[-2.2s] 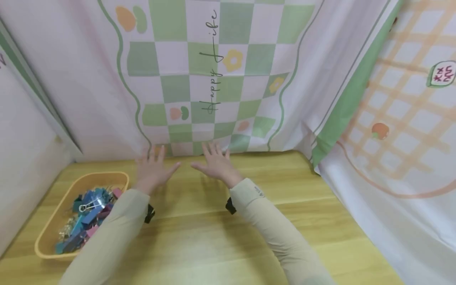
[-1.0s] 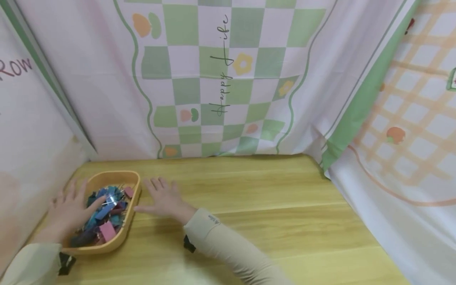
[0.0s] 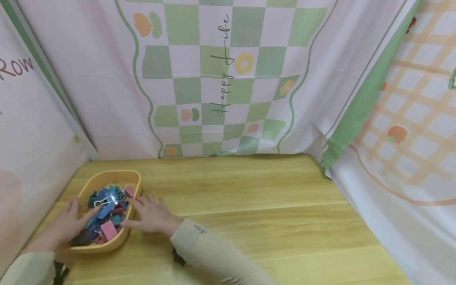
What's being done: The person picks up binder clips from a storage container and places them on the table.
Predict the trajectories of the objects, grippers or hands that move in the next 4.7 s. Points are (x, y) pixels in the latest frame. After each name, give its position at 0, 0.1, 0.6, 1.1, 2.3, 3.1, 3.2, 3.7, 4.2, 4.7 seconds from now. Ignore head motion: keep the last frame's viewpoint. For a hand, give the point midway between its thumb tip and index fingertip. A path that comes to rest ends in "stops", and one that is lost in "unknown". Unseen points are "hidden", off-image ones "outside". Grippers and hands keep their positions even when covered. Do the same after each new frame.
orange plastic container: (102, 211) (102, 211) (103, 211) (116, 211) (175, 205) (181, 205) stops
pink binder clip: (108, 230) (108, 230) (108, 230) (108, 230) (108, 230) (108, 230) (108, 230) (196, 223) (197, 217) (203, 193)
left hand: (95, 201) (95, 202) (98, 205) (108, 207) (168, 202) stops
right hand: (134, 209) (134, 210) (135, 210) (148, 210) unknown

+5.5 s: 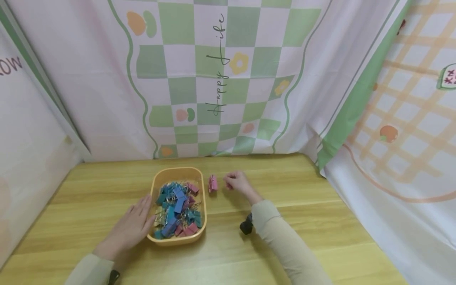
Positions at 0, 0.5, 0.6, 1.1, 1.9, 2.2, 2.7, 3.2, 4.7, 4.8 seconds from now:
blue binder clip: (180, 205) (180, 205) (180, 205) (180, 205) (180, 205) (180, 205) (180, 205) (180, 205) (174, 213) (174, 212)
right hand: (234, 179) (235, 182) (235, 182) (236, 184) (237, 169) (227, 163) (201, 173) (183, 190) (186, 202) (187, 201)

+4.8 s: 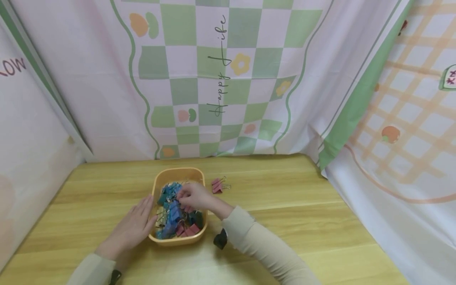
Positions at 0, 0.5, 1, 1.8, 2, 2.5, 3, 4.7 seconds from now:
blue binder clip: (175, 212) (182, 200) (198, 183) (229, 171) (233, 174) (236, 183) stops
right hand: (189, 201) (198, 188) (216, 174) (246, 164) (250, 166) (251, 175) (251, 175) (193, 191)

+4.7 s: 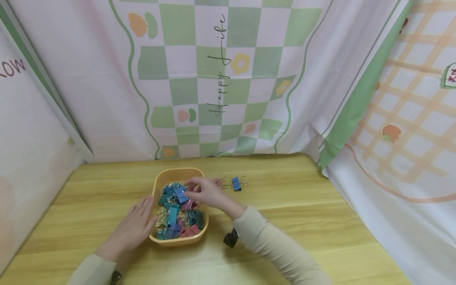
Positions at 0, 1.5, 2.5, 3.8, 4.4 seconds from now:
teal binder clip: (172, 215) (171, 219) (178, 193) (234, 165) (250, 171)
right hand: (193, 191) (176, 213) (194, 187) (254, 158) (270, 164)

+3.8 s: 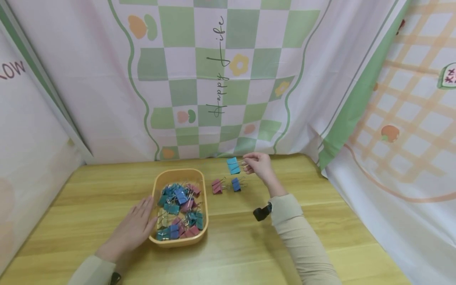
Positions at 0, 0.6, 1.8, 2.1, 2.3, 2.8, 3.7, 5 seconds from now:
teal binder clip: (233, 165) (250, 172) (253, 183) stops
right hand: (254, 158) (269, 164) (271, 169) (268, 162) (260, 161) (228, 166) (179, 202) (175, 210)

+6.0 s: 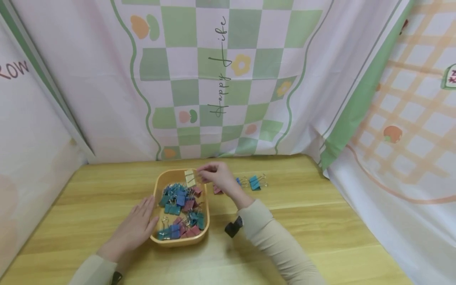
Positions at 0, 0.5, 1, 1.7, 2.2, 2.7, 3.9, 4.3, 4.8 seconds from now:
yellow binder clip: (190, 178) (211, 165) (239, 156) (263, 164) (270, 173) (271, 180) stops
right hand: (208, 172) (231, 158) (259, 150) (283, 157) (289, 166) (290, 173) (284, 155) (263, 149) (231, 157)

